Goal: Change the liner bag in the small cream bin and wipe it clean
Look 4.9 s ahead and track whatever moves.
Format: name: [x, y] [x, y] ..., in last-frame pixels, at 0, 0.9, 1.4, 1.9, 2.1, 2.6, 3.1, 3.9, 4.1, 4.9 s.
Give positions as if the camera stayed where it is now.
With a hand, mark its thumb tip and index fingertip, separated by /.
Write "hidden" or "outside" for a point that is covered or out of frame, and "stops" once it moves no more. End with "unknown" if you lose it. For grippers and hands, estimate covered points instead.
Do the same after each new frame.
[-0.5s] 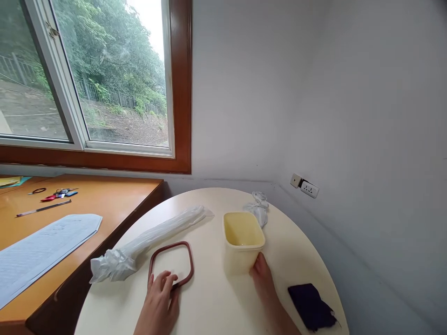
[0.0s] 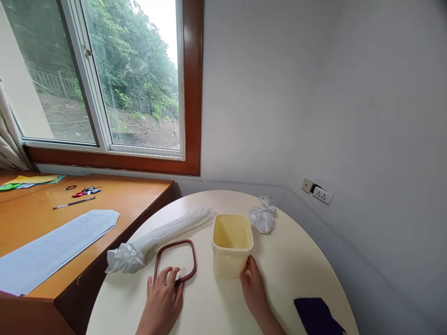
white liner bag with crumpled paper: [263, 216] [263, 216] [263, 216] [262, 222] [264, 228] [267, 277] [273, 330] [267, 311] outside outside
left hand: [179, 283]/[180, 271] [181, 296]/[193, 286] [184, 294]/[194, 283] [185, 292]/[191, 285] [185, 291]/[191, 287] [183, 293]/[188, 291] [183, 296]/[188, 294] [184, 295]/[190, 291] [206, 301]/[211, 295] [257, 314]/[254, 322]
right hand: [240, 269]/[241, 253] [246, 261]/[248, 247] [258, 243]/[267, 229] [262, 241]/[265, 230] [263, 251]/[264, 237] [267, 320]/[261, 292] [282, 333]/[274, 324] [280, 272]/[277, 259] [279, 288]/[276, 268] [270, 305]/[263, 269]

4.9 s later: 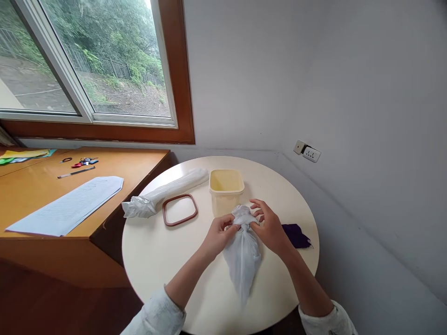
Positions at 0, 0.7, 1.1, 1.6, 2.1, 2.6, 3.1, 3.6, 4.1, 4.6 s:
white liner bag with crumpled paper: [242, 249] [225, 255] [224, 255] [223, 257] [219, 251] [226, 235] [221, 217] [234, 159] [243, 168] [236, 179]
left hand: [243, 224]/[241, 230] [231, 220]/[229, 224] [224, 220]/[224, 224] [224, 220]/[222, 225] [216, 218]/[217, 216] [227, 244]/[226, 211] [202, 221]/[202, 226] [199, 149]/[208, 144] [224, 157]/[228, 155] [228, 176]/[230, 164]
right hand: [254, 222]/[250, 202] [237, 223]/[243, 232] [233, 220]/[235, 226] [230, 226]/[228, 226] [235, 236]/[233, 235] [247, 202]/[250, 192] [287, 186]/[296, 175] [308, 179]/[314, 165] [304, 174]/[303, 165] [253, 171]/[251, 172]

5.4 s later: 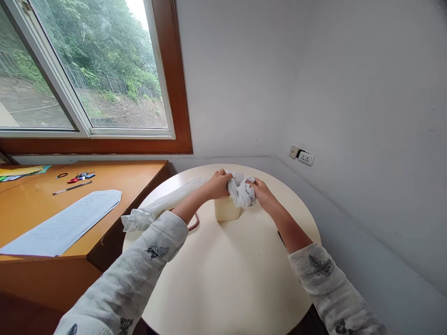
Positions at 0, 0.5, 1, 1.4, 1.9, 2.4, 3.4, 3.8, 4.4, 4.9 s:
small cream bin: [227, 205] [227, 205] [227, 205] [227, 219] [223, 229] stops
white liner bag with crumpled paper: [240, 191] [243, 193] [247, 179] [244, 179] [236, 182] [228, 179] [225, 181] [226, 179] [228, 190] [232, 209]
left hand: [232, 194]/[234, 185] [235, 195]/[239, 192] [238, 203]/[238, 198] [234, 203]/[229, 207] [224, 192]/[218, 196] [240, 185]/[238, 180] [218, 171]/[213, 160] [201, 165]/[202, 150] [203, 195]/[214, 182] [193, 196]/[204, 188]
right hand: [247, 182]/[247, 185] [249, 181]/[249, 184] [256, 163]/[258, 157] [259, 159]/[262, 152] [268, 138]/[266, 142] [247, 148]/[247, 145] [242, 169]/[241, 167] [252, 167]/[252, 167] [241, 168]/[240, 172] [246, 167]/[244, 171]

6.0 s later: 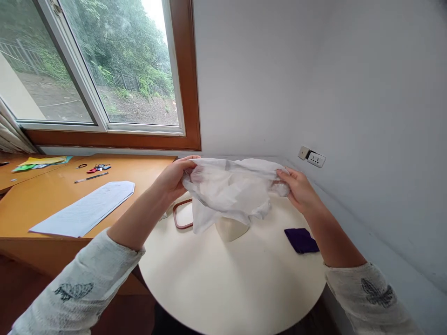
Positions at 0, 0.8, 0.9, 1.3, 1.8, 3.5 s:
white liner bag with crumpled paper: [233, 190] [235, 183] [235, 180] [233, 182] [236, 202] [236, 217]
left hand: [202, 166]/[201, 162] [180, 176]/[181, 176] [180, 168]/[181, 165] [177, 173]/[181, 164] [180, 184]/[185, 196] [215, 195]/[214, 192]
right hand: [276, 170]/[271, 172] [293, 181]/[300, 184] [297, 171]/[297, 170] [295, 175]/[294, 171] [298, 191]/[289, 190] [262, 202]/[263, 195]

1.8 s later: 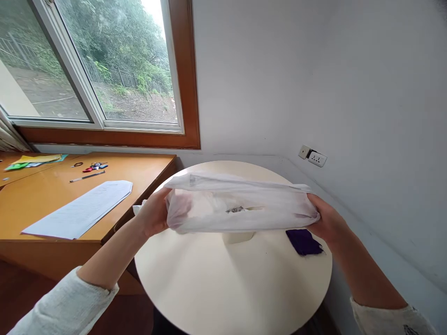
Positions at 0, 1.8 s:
white liner bag with crumpled paper: [238, 205] [236, 218]
left hand: [179, 185]/[185, 198] [215, 196]/[214, 193]
right hand: [303, 193]/[292, 192] [264, 202]/[264, 195]

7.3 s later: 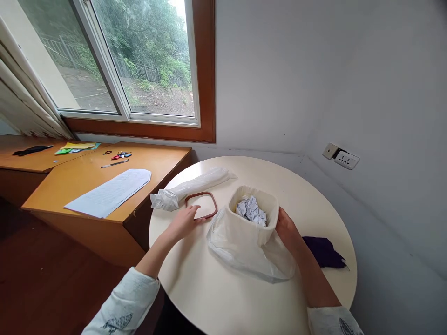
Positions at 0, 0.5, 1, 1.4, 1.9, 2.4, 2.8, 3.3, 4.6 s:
brown bin rim ring: [200, 207] [199, 196] [228, 193] [259, 212] [249, 198] [247, 200] [246, 197] [250, 197] [253, 203]
left hand: [203, 216]/[203, 210] [199, 215]/[201, 217] [218, 221]/[224, 221] [236, 233]/[247, 234] [229, 213]/[240, 211] [222, 200]/[224, 189] [224, 196]/[224, 189] [227, 187]/[230, 187] [245, 182]/[251, 186]
right hand: [275, 219]/[271, 203] [279, 215]/[276, 204] [278, 217]/[275, 208] [286, 212]/[277, 205] [287, 214]/[277, 203] [285, 214]/[274, 204] stops

